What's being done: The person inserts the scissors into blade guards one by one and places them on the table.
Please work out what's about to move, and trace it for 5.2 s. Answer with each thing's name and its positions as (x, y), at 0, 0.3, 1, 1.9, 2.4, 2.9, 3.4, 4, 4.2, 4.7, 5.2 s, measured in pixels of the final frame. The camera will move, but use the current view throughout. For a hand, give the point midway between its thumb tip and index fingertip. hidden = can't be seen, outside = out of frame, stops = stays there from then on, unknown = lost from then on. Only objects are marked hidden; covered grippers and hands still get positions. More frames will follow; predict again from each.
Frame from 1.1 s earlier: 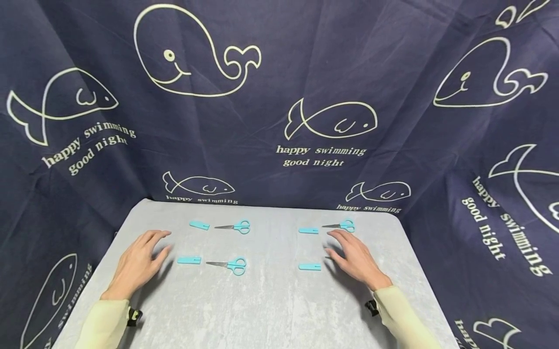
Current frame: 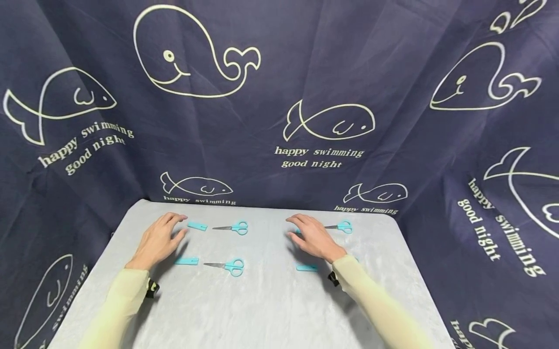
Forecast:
left hand: (189, 225) (191, 220) (195, 211) (202, 222) (205, 226) (206, 226) stops
right hand: (292, 227) (284, 225) (269, 220) (247, 224) (242, 227) (242, 228) (242, 230) stops

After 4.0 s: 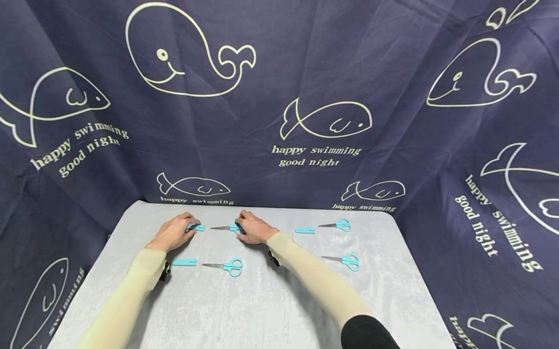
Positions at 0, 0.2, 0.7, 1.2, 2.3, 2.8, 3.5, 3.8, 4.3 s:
turquoise-handled scissors: (231, 228) (230, 229) (232, 228) (232, 229) (234, 230) (238, 232) (251, 236) (258, 238) (271, 244)
turquoise blade guard: (197, 227) (196, 228) (197, 228) (196, 229) (193, 232) (195, 235) (199, 237) (201, 241) (206, 251)
left hand: (202, 229) (202, 229) (201, 230) (201, 231) (197, 233) (200, 236) (203, 239) (205, 242) (211, 252)
right hand: (240, 231) (239, 231) (241, 232) (241, 233) (244, 235) (248, 236) (261, 240) (267, 242) (279, 247)

